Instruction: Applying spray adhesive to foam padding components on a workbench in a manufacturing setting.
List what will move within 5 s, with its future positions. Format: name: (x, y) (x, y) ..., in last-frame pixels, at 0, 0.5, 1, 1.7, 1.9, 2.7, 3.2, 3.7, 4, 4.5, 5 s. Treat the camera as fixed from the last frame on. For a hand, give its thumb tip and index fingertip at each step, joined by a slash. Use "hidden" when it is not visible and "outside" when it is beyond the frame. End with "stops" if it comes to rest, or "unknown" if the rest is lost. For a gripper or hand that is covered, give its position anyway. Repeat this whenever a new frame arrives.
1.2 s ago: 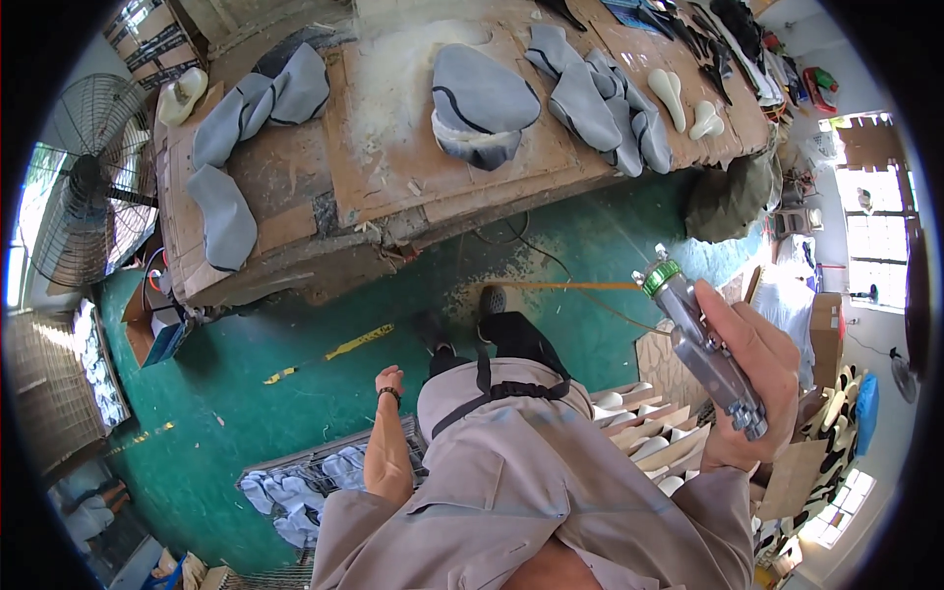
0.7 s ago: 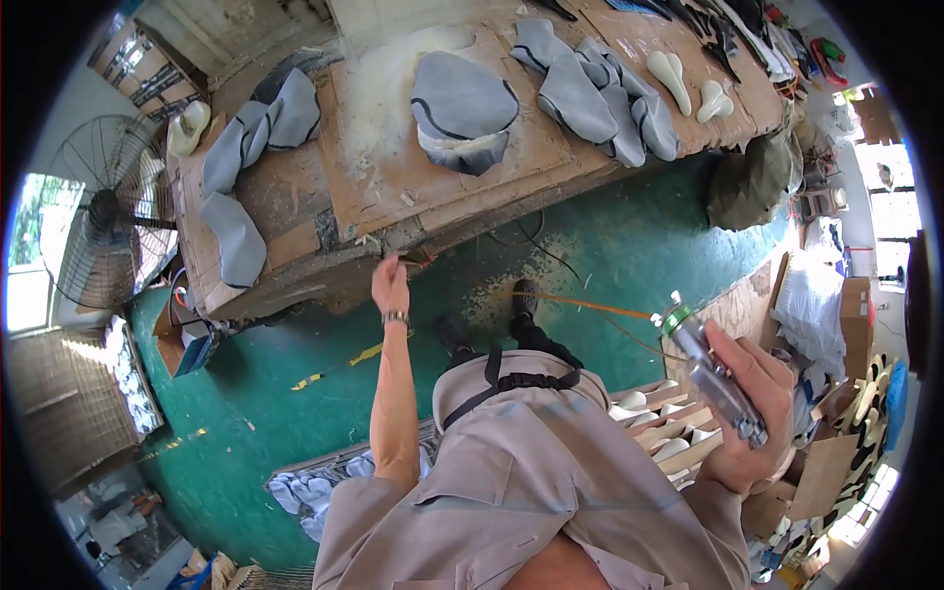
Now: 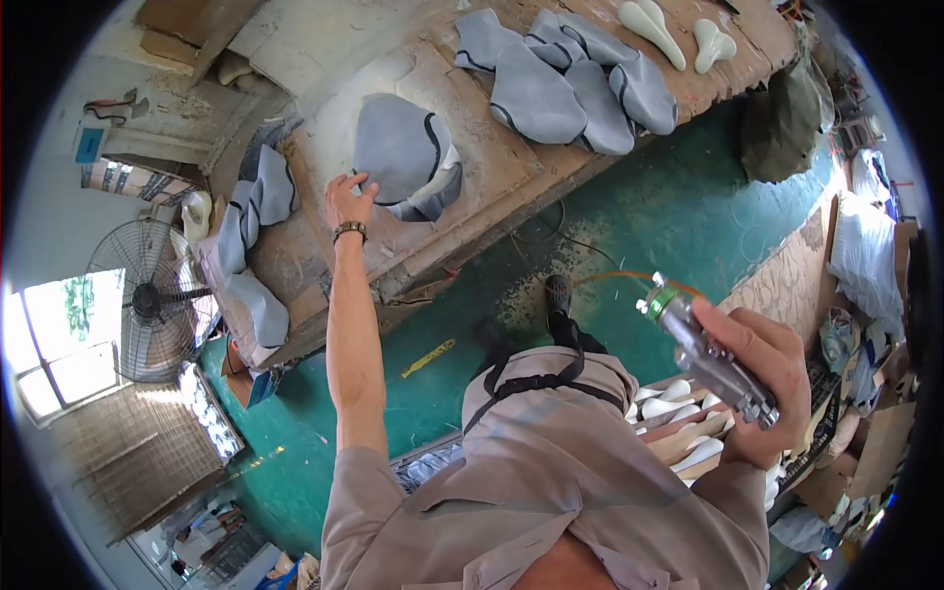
metal spray gun with green collar: (708, 351) (702, 255) (664, 248) (701, 321) (729, 303) (632, 390) (541, 371) (552, 315) (631, 333) (588, 339) (392, 505)
gray saddle cover with black trim: (397, 146) (395, 145) (395, 145) (395, 145) (395, 144) (385, 133) (274, 266) (286, 282) stops
left hand: (373, 187)/(363, 175) (365, 194)/(351, 181) (408, 316)/(397, 308) (349, 237)/(332, 228) (378, 198)/(362, 180) (346, 165)/(343, 161) (279, 306)/(273, 298) (308, 338)/(291, 330) (418, 373)/(416, 364) (458, 387)/(458, 377) (443, 374)/(442, 367)
right hand: (707, 381)/(714, 287) (700, 302)/(686, 220) (668, 304)/(646, 205) (698, 364)/(684, 266) (731, 346)/(707, 264) (640, 437)/(625, 350) (555, 398)/(522, 307) (559, 380)/(535, 251) (635, 392)/(622, 279) (597, 380)/(568, 271) (416, 528)/(362, 469)

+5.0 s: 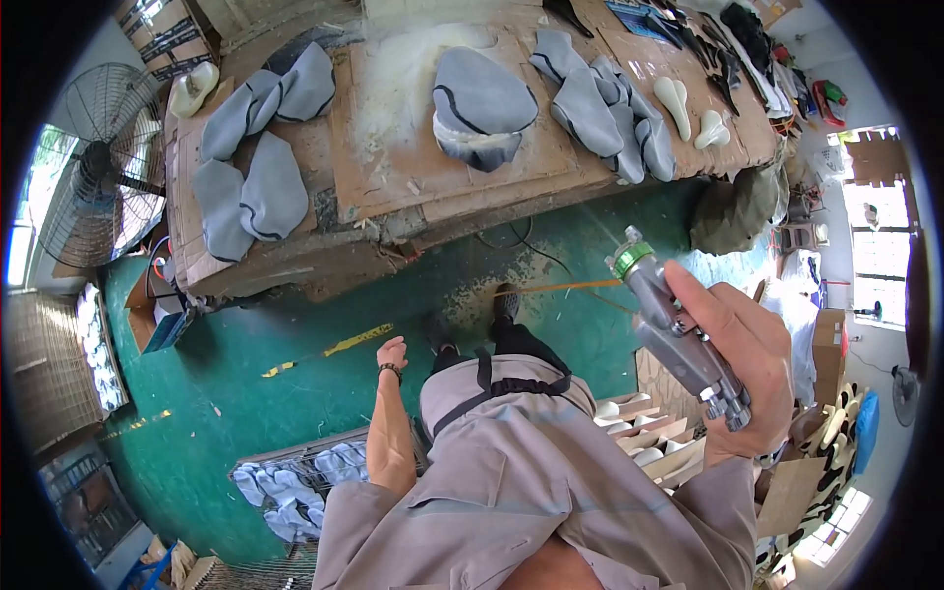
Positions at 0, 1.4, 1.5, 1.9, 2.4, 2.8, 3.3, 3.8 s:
metal spray gun with green collar: (676, 327) (769, 242) (768, 235) (763, 229) (766, 241) (764, 261) (774, 247) (740, 237)
gray saddle cover with black trim: (482, 91) (509, 86) (514, 84) (525, 80) (525, 80) (525, 80) (532, 80) (487, 15)
left hand: (404, 345)/(403, 337) (436, 125)/(427, 111) (434, 122)/(426, 110) (411, 195)/(397, 185) (424, 332)/(420, 328) (426, 237)/(420, 227) (456, 113)/(454, 104) (387, 23)/(385, 15)
right hand: (666, 377)/(681, 264) (769, 266)/(765, 215) (768, 253)/(762, 205) (768, 244)/(756, 198) (771, 258)/(757, 220) (759, 283)/(761, 219) (772, 270)/(774, 213) (748, 259)/(737, 206)

